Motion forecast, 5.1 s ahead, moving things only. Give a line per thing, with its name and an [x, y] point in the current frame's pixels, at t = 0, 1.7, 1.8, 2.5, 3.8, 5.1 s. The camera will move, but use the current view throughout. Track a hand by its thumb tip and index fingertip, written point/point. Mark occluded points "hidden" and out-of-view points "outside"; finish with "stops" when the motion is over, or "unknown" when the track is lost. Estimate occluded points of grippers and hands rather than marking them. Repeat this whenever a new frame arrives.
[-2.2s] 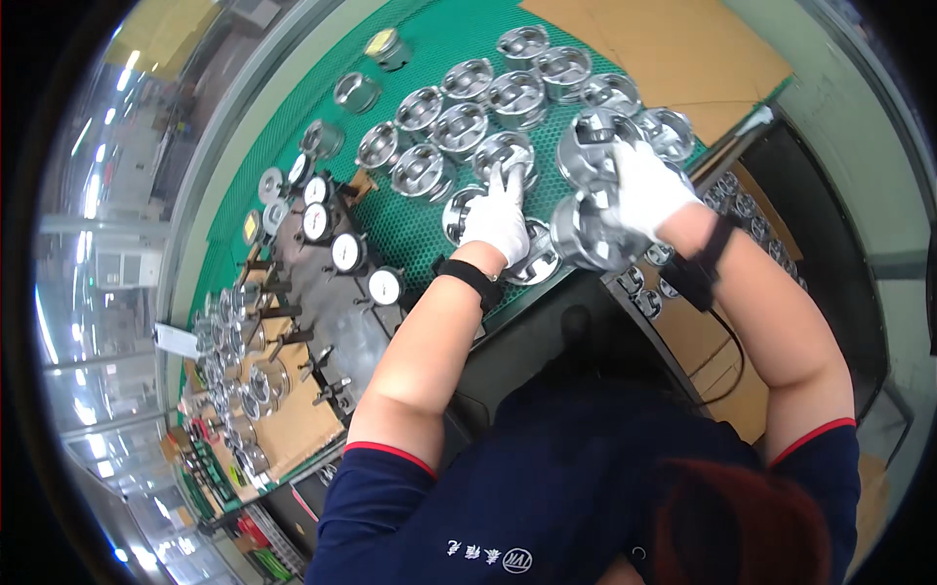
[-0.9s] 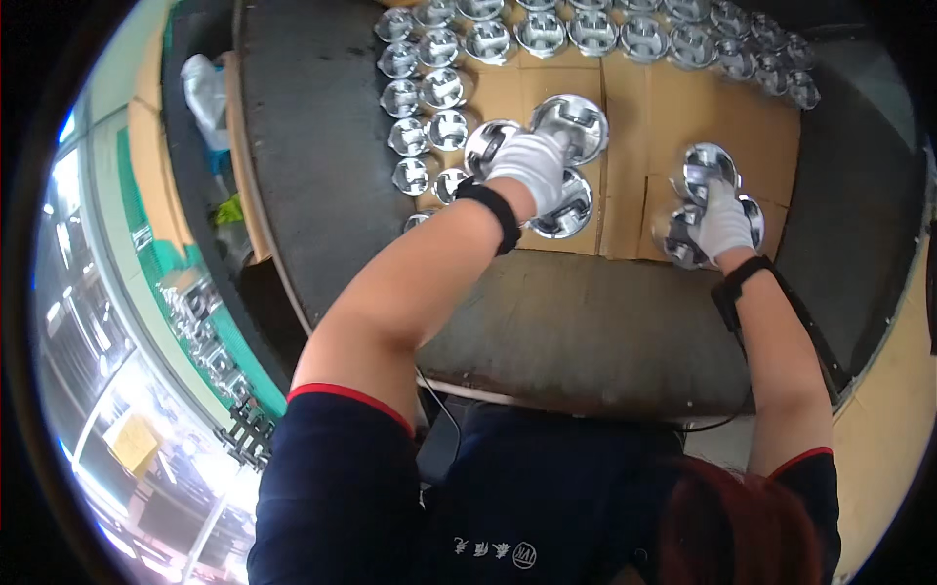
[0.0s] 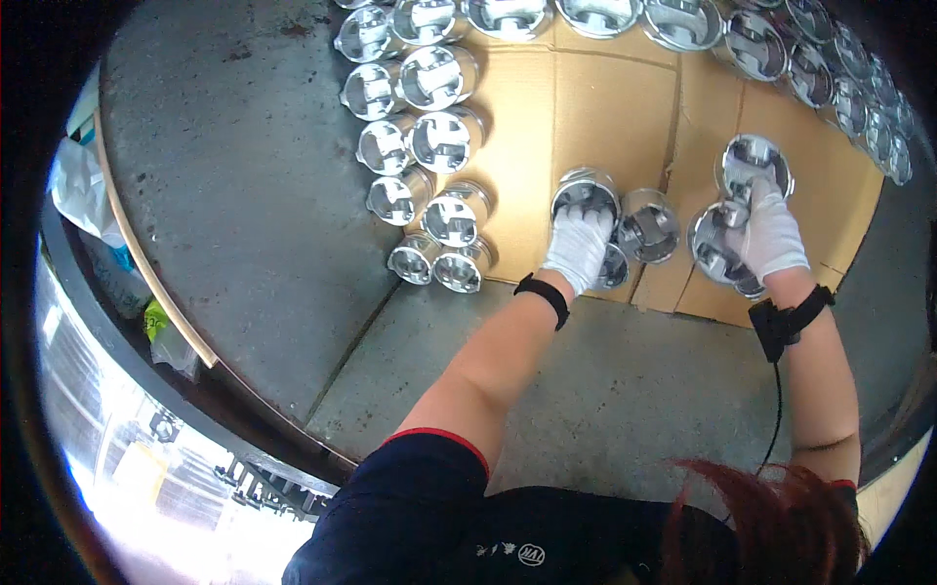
bunch of silver pistons: [603, 227] [533, 148] [532, 148] [496, 124] stops
bunch of silver pistons: [744, 216] [495, 59] stops
pair of silver pistons: hidden hidden hidden [682, 212] [639, 129] [639, 129]
left hand: [599, 237]/[600, 209] [555, 174]/[554, 169] [555, 174]/[553, 170] [606, 108]/[588, 103] [464, 315]/[460, 285] [166, 360]/[138, 334]
right hand: [735, 223]/[748, 181] [725, 260]/[740, 252] [721, 255]/[738, 246] [665, 224]/[699, 196] [721, 281]/[740, 228] [160, 389]/[160, 384]

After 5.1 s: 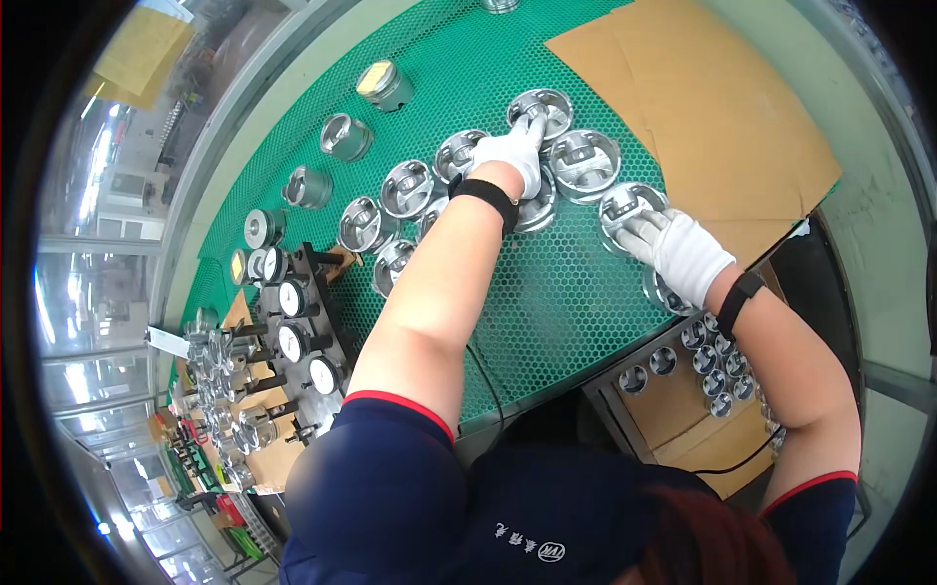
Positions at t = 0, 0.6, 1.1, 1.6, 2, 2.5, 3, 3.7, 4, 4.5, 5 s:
bunch of silver pistons: [515, 158] [511, 159] [509, 160] [560, 215] [732, 442] [696, 448] [696, 444] [674, 405] [661, 395] stops
bunch of silver pistons: [630, 219] [618, 209] [619, 227] [751, 469] [734, 492] [709, 485] [708, 483] [701, 452] [674, 427] [662, 417] [666, 417]
left hand: [525, 173]/[537, 115] [519, 178]/[533, 128] [521, 176]/[519, 127] [560, 229]/[570, 182] [712, 462]/[740, 422] [687, 456]/[695, 451] [684, 452]/[697, 446] [670, 415]/[673, 409] [655, 405]/[659, 400] stops
right hand: [654, 253]/[628, 233] [619, 221]/[608, 173] [612, 238]/[614, 207] [750, 485]/[774, 463] [734, 497]/[750, 485] [705, 489]/[723, 477] [703, 483]/[719, 478] [697, 461]/[715, 445] [673, 437]/[683, 424] [661, 426]/[669, 416] [661, 430]/[675, 415]

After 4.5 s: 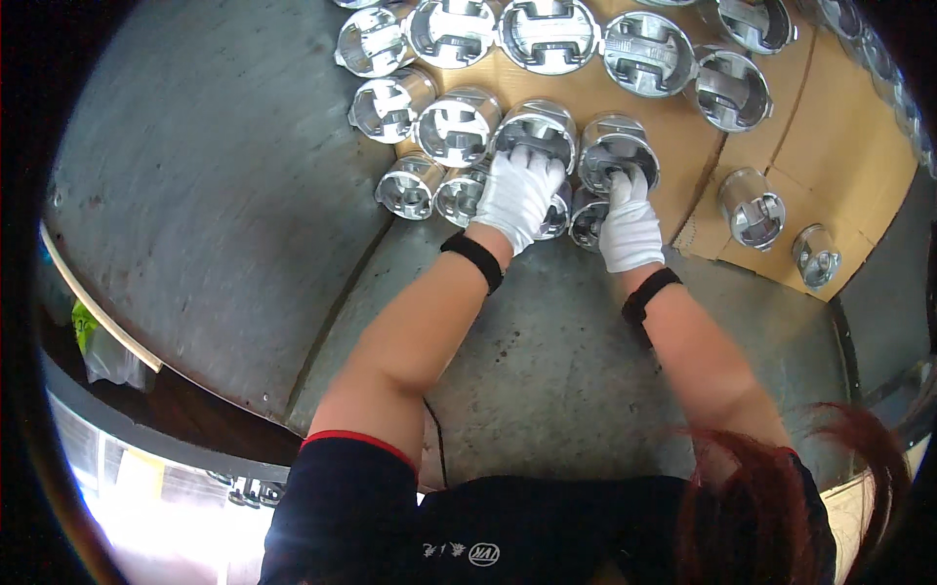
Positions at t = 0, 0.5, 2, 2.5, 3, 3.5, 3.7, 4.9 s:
bunch of silver pistons: [611, 178] [610, 181] [609, 181] [610, 183] [602, 197] stops
pair of silver pistons: [783, 230] [783, 230] [730, 213] [676, 199] [670, 221] stops
pair of silver pistons: [209, 396] [209, 396] [209, 396] [209, 396] [209, 396] [209, 396] [209, 396] [223, 368]
left hand: [543, 188]/[548, 167] [547, 181]/[553, 162] [598, 248]/[604, 237] [597, 242]/[595, 237] [454, 339]/[452, 305] [225, 475]/[205, 473] [213, 444]/[202, 444] [208, 407]/[194, 398]
right hand: [614, 204]/[616, 175] [613, 220]/[617, 173] [712, 231]/[738, 196] [674, 223]/[680, 191] [729, 268]/[744, 218] [828, 315]/[844, 284] [744, 432]/[787, 386] [184, 410]/[166, 396]

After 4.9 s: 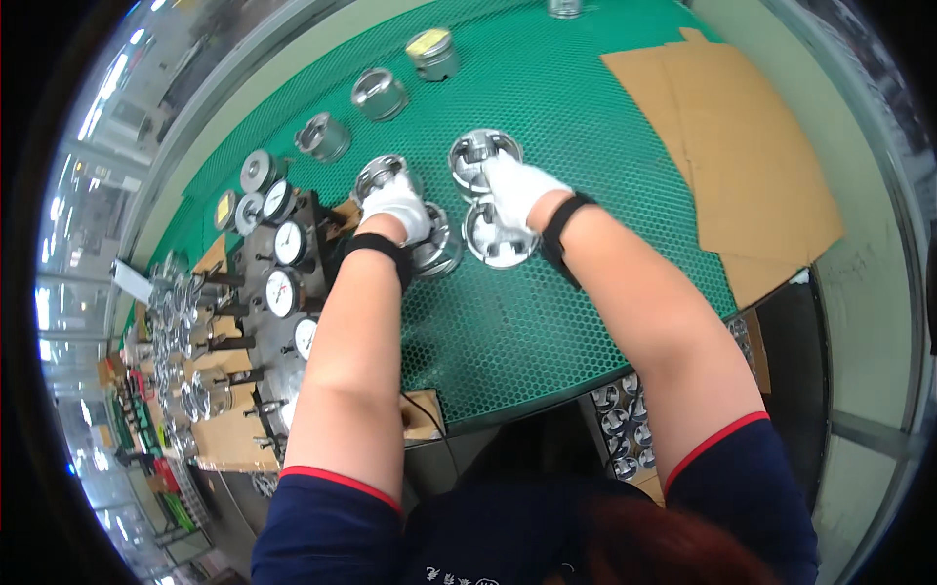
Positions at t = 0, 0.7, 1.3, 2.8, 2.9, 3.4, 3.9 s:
pair of silver pistons: [410, 216] [461, 283] [746, 501] [708, 456] [708, 456] [708, 456] hidden
pair of silver pistons: [492, 197] [720, 541] [709, 550] [712, 476] [712, 476] [712, 476] hidden
left hand: [420, 216]/[401, 176] [465, 277]/[455, 219] [740, 498]/[749, 489] [713, 487]/[729, 471] [732, 495]/[746, 480] unknown
right hand: [493, 218]/[488, 174] [711, 542]/[731, 529] [699, 552]/[716, 543] [676, 532]/[694, 525] [664, 557]/[678, 550] [674, 577]/[680, 573] [669, 534]/[675, 527]

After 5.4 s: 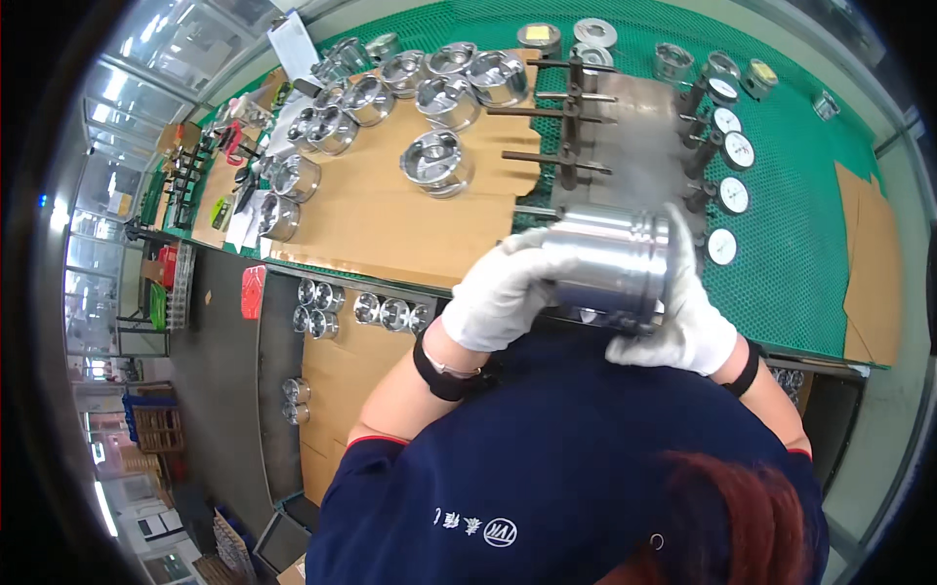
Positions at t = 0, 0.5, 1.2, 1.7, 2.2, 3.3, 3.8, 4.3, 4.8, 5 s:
silver piston: [608, 269] [644, 238] [655, 219] [657, 215] [833, 260] [748, 135] stops
silver piston: [438, 162] [438, 162] [438, 162] [438, 162] [438, 162] [420, 210] [621, 249] [647, 241] [650, 222] [653, 220]
left hand: [564, 257]/[587, 230] [619, 290]/[641, 230] [643, 256]/[646, 218] [643, 253]/[647, 211] [558, 167]/[536, 117] [423, 180]/[416, 191] [578, 233]/[598, 230] [622, 286]/[640, 235] [638, 261]/[642, 224] [640, 259]/[643, 222]
right hand: [615, 342]/[654, 212] [628, 274]/[649, 195] [654, 300]/[671, 257] [656, 299]/[674, 252] [834, 253]/[815, 228] [804, 218]/[791, 210] [634, 320]/[668, 204] [643, 279]/[668, 206] [653, 296]/[673, 254] [654, 296]/[673, 251]

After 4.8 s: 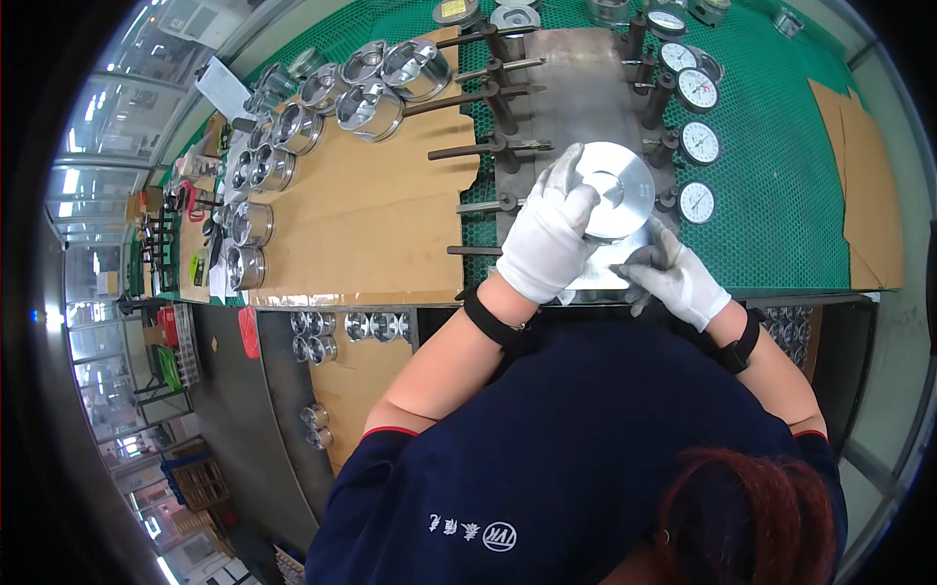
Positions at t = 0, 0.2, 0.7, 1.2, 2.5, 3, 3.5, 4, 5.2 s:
silver piston: [606, 192] [609, 189] [608, 188] [672, 221] hidden hidden hidden hidden hidden
bunch of silver pistons: [316, 426] [316, 426] [316, 426] [316, 426] [316, 426] [316, 426] [316, 426] [329, 423] [343, 363]
left hand: [601, 236]/[596, 197] [603, 234]/[596, 194] [603, 229]/[594, 195] [646, 238]/[635, 176] [401, 440]/[398, 431] [378, 469]/[377, 465] [346, 465]/[341, 463] [322, 416]/[317, 420] [342, 359]/[327, 346]
right hand: [626, 272]/[644, 216] [626, 271]/[643, 212] [624, 270]/[644, 212] [688, 247]/[692, 186] [650, 48]/outside [390, 362]/[383, 365] [442, 324]/[440, 327] [431, 337]/[424, 339] [408, 339]/[389, 314]

